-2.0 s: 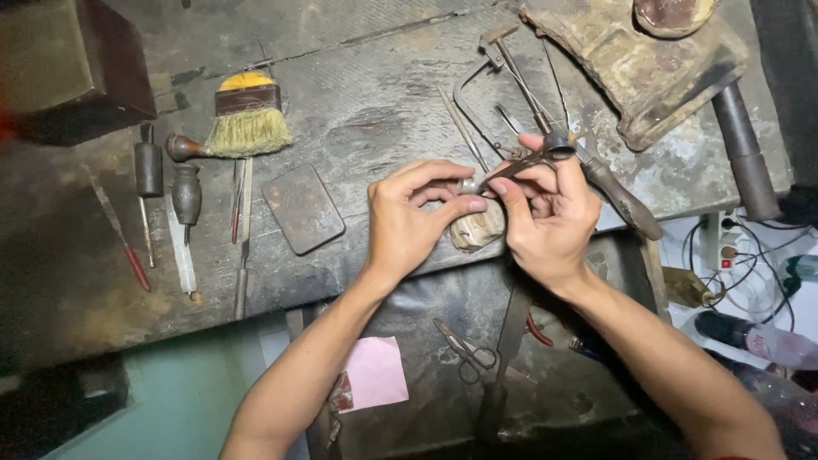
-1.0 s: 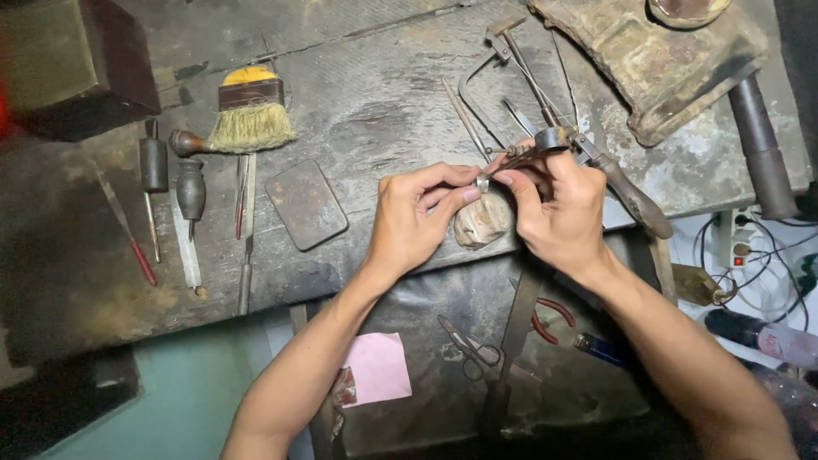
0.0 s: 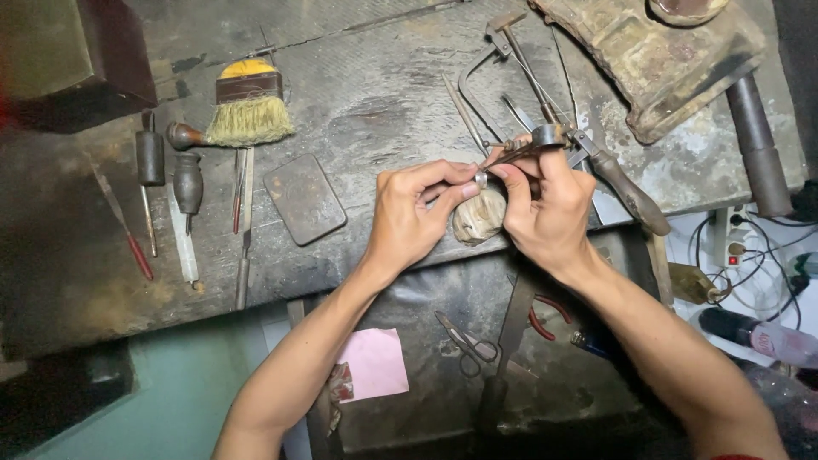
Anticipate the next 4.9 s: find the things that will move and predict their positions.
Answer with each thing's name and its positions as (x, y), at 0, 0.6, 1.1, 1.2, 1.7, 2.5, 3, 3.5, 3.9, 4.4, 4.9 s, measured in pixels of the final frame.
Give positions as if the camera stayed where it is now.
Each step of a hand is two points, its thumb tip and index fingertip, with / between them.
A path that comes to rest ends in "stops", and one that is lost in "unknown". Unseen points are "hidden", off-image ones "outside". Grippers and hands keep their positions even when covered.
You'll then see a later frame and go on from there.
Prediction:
metal spring dividers: (521, 149) (520, 151) (521, 158) (519, 154) (521, 157) (538, 158) (527, 162) (522, 161) (520, 161) (521, 164) (531, 165)
left hand: (474, 186)/(475, 179) (474, 186)/(475, 179) (472, 186)/(476, 179) (473, 184)/(475, 179) (474, 186)/(476, 180) (476, 189)/(475, 176) (478, 191)/(477, 176) (476, 190)/(475, 177) (474, 189)/(475, 177) (472, 186)/(474, 176) (477, 183)/(482, 161)

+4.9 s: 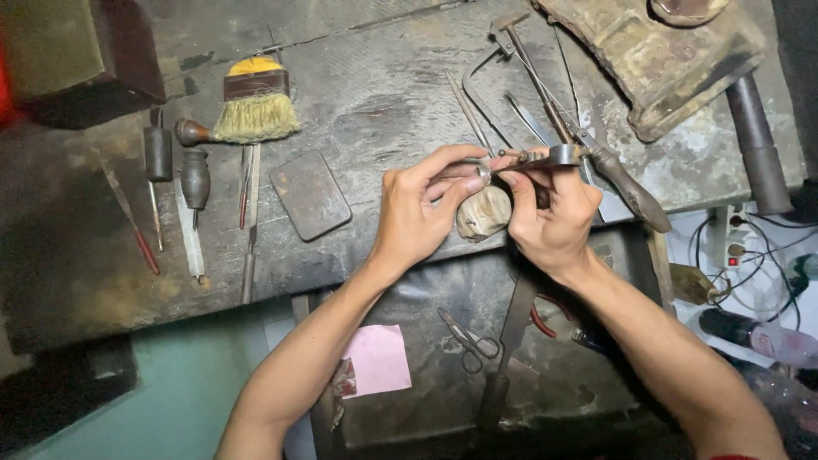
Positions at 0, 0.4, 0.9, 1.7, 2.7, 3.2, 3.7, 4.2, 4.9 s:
left hand: (481, 178)/(486, 157) (480, 183)/(482, 169) (479, 182)/(480, 172) (479, 179)/(482, 173) (481, 174)/(490, 162) (480, 180)/(484, 169) (481, 178)/(485, 169) (481, 178)/(485, 172) (483, 177)/(489, 152)

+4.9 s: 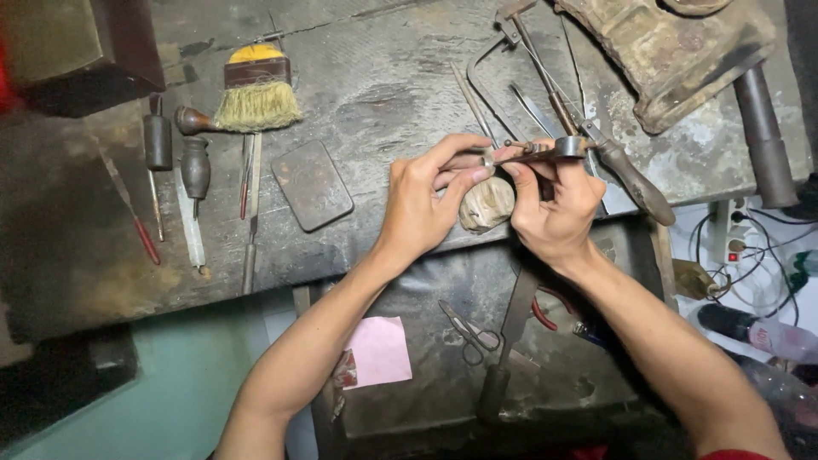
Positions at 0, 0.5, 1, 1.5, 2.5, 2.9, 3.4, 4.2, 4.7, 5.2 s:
metal spring dividers: (538, 153) (538, 149) (536, 147) (533, 154) (534, 147) (531, 151) (532, 143) (532, 140) (555, 139) (461, 77)
left hand: (487, 168)/(493, 143) (484, 168)/(487, 158) (487, 169)/(488, 166) (484, 168)/(487, 166) (486, 169)/(488, 166) (484, 168)/(488, 163) (484, 168)/(488, 164) (483, 168)/(487, 164) (484, 165)/(487, 136) (483, 172)/(470, 118)
right hand: (506, 152)/(515, 149) (507, 148)/(515, 144) (509, 145)/(513, 145) (501, 152)/(509, 160) (506, 148)/(513, 159) (506, 153)/(511, 165) (507, 152)/(509, 161) (508, 150)/(509, 159) (526, 147)/(529, 145) (474, 94)/(465, 70)

